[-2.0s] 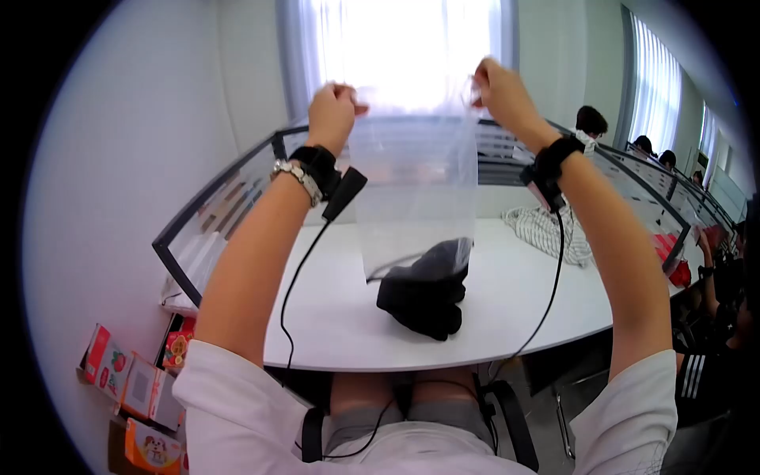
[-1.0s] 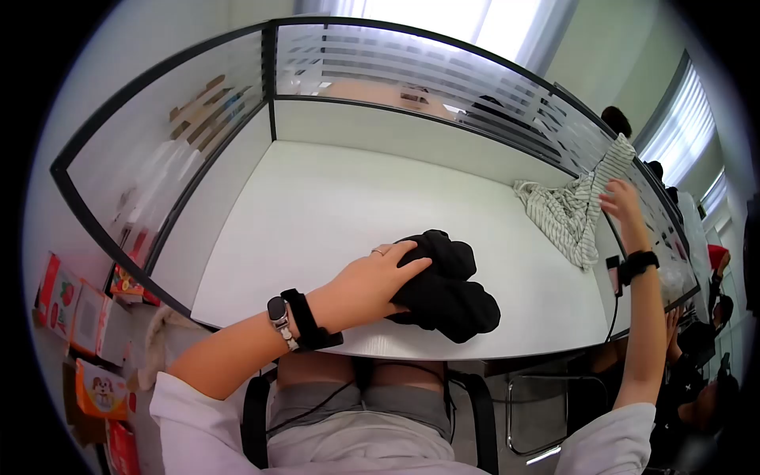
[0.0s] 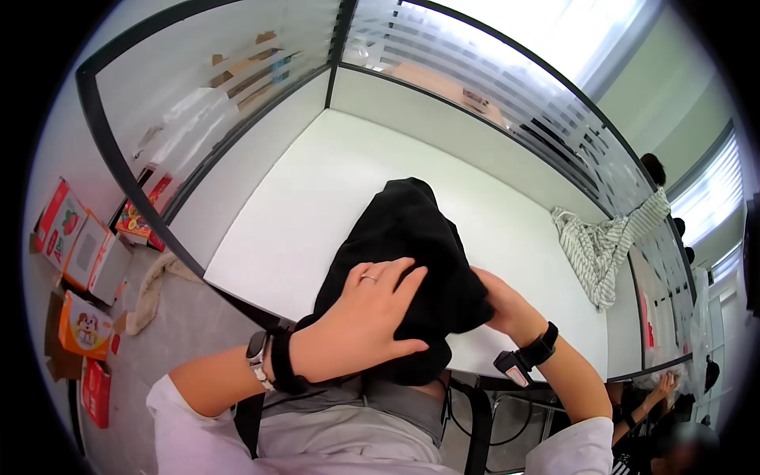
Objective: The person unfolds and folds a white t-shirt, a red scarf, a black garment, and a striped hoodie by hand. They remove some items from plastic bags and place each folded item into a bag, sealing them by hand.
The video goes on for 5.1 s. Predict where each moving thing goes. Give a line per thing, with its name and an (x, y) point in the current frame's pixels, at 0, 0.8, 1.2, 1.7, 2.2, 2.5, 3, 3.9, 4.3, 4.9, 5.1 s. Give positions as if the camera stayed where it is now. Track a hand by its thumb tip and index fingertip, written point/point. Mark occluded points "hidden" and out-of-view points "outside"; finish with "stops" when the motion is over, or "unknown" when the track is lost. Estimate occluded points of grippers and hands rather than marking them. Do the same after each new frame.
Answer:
black garment with flower embroidery: (410, 267) (412, 282) (408, 286) (404, 296) (404, 276) (473, 297) (647, 236) (658, 238) stops
left hand: (424, 342)/(423, 270) (305, 184)/(315, 177) (326, 205)/(321, 192) (318, 222)/(334, 216) (303, 188)/(312, 185) (425, 209)/(409, 161) (404, 361)/(428, 314) (330, 295)/(340, 274) (334, 293)/(343, 273) stops
right hand: (462, 268)/(444, 270) (533, 290)/(523, 284) (522, 282)/(508, 284) (503, 244)/(496, 254) (529, 192)/(518, 193) (616, 252)/(584, 238) (692, 257)/(683, 247) (652, 264)/(646, 265) (646, 224)/(642, 229) (678, 280)/(668, 276) (686, 288)/(676, 283)

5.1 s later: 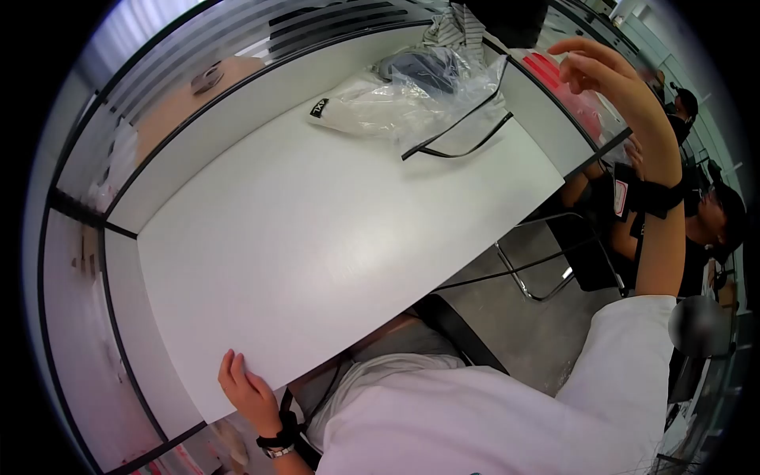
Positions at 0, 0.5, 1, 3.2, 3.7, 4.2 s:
white striped hoodie: (455, 30) (455, 30) (455, 30) hidden (202, 57) (276, 248)
left hand: (246, 373)/(239, 354) (466, 313)/(472, 279) (355, 314)/(369, 333) unknown

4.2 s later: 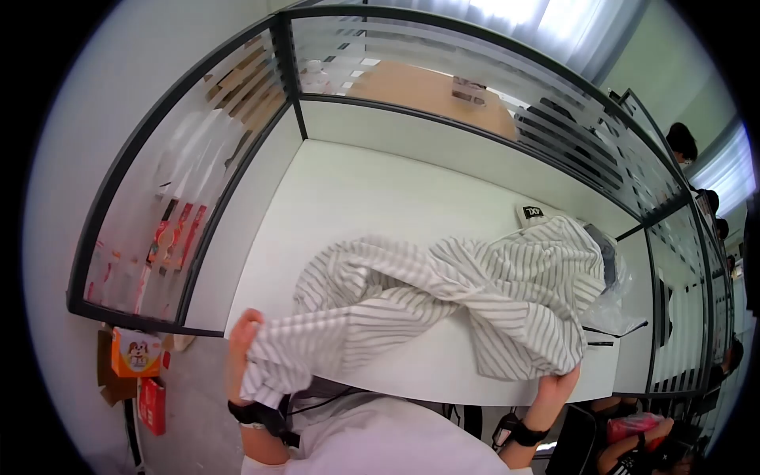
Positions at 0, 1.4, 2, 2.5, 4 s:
white striped hoodie: (445, 297) (596, 220) (462, 294) (447, 292) (429, 314)
right hand: (574, 343)/(567, 327) (738, 324)/(739, 299) (645, 340)/(641, 338) (506, 254)/(512, 250) (510, 298)/(500, 284)

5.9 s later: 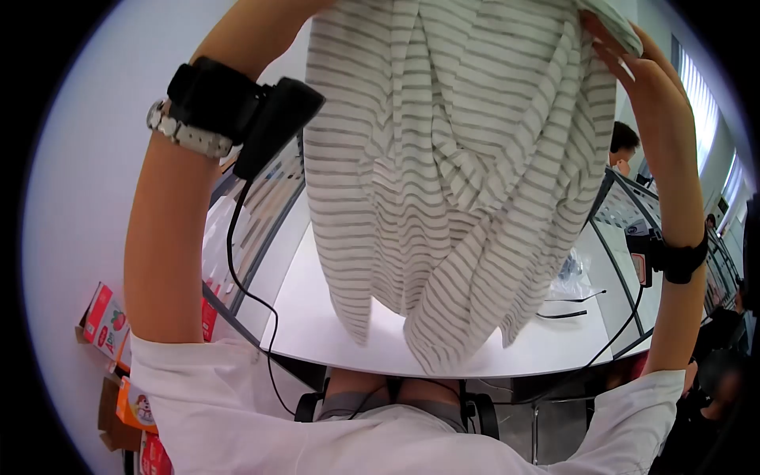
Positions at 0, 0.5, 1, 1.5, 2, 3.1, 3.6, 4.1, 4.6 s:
white striped hoodie: (457, 178) (419, 160) (437, 214) (415, 260) (414, 267) (540, 219) (620, 198) hidden hidden
clear zip bag with 4XL label: (558, 297) (558, 297) (558, 297) (558, 297) (558, 297) (558, 297) (558, 297) (511, 262) (446, 269)
white t-shirt: (496, 237) (496, 237) (496, 237) (496, 237) (496, 237) (496, 237) (496, 237) (502, 243) (436, 251)
clear zip bag with dark gray garment: (572, 271) (572, 271) (572, 271) (572, 271) (572, 271) (572, 271) (572, 271) (558, 265) (490, 259)
right hand: (626, 54)/(595, 16) (608, 31)/outside (482, 118)/(473, 87) (480, 304)/(471, 294) (464, 262)/(480, 263) (561, 185)/(558, 177) (584, 237)/(582, 237) (530, 259)/(537, 259) (478, 275)/(477, 267)

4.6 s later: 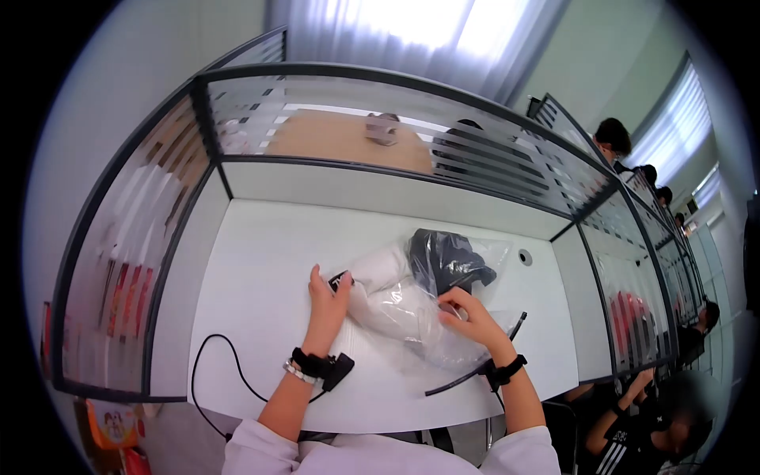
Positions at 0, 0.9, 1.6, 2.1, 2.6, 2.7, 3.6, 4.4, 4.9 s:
clear zip bag with 4XL label: (398, 306) (398, 317) (383, 312) (415, 221) (393, 212) (331, 227) (285, 296) (290, 301) (292, 300)
white t-shirt: (386, 297) (389, 313) (373, 305) (389, 246) (375, 248) (324, 252) (309, 301) stops
clear zip bag with dark gray garment: (454, 266) (477, 268) stops
left hand: (346, 273)/(315, 264) (335, 249)/(329, 252) (317, 248)/(310, 260) (375, 17)/(367, 24) outside/(381, 13) (319, 22)/(310, 42) (263, 375)/(262, 364) (283, 406)/(272, 376) (282, 406)/(275, 378)
right hand: (441, 313)/(441, 301) (497, 325)/(493, 323) (484, 361)/(486, 348) (479, 356)/(478, 351) (479, 358)/(477, 354) (479, 357)/(477, 354) (296, 393)/(282, 378) (311, 401)/(296, 368) (321, 401)/(303, 373)

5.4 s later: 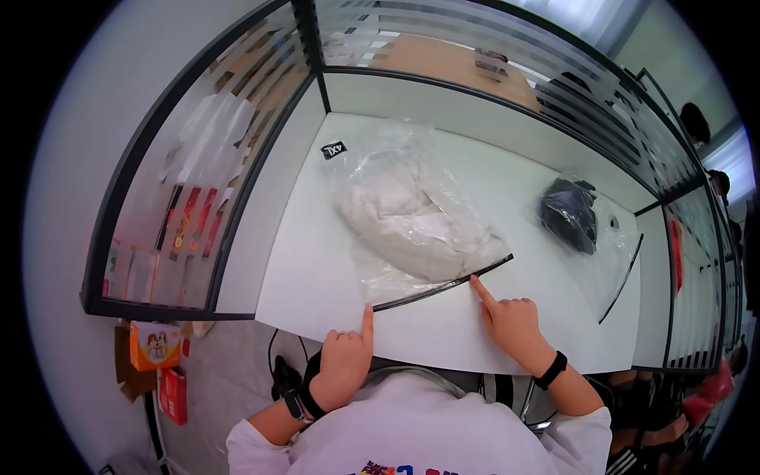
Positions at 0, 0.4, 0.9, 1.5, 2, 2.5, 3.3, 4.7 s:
clear zip bag with 4XL label: (412, 217) (413, 223) (409, 223) (412, 207) hidden (738, 280) hidden hidden
white t-shirt: (412, 222) (412, 222) (412, 222) (413, 214) (593, 225) (593, 225) (463, 160) (619, 293)
left hand: (355, 343)/(367, 305) (349, 307)/(346, 303) (381, 115)/(373, 120) (406, 97)/(394, 94) unknown
right hand: (486, 304)/(476, 273) (552, 296)/(560, 278) (552, 325)/(552, 320) (551, 326)/(551, 322) (557, 325)/(556, 312) (729, 260)/(731, 251) (546, 276)/(550, 235) (576, 237)/(555, 214)

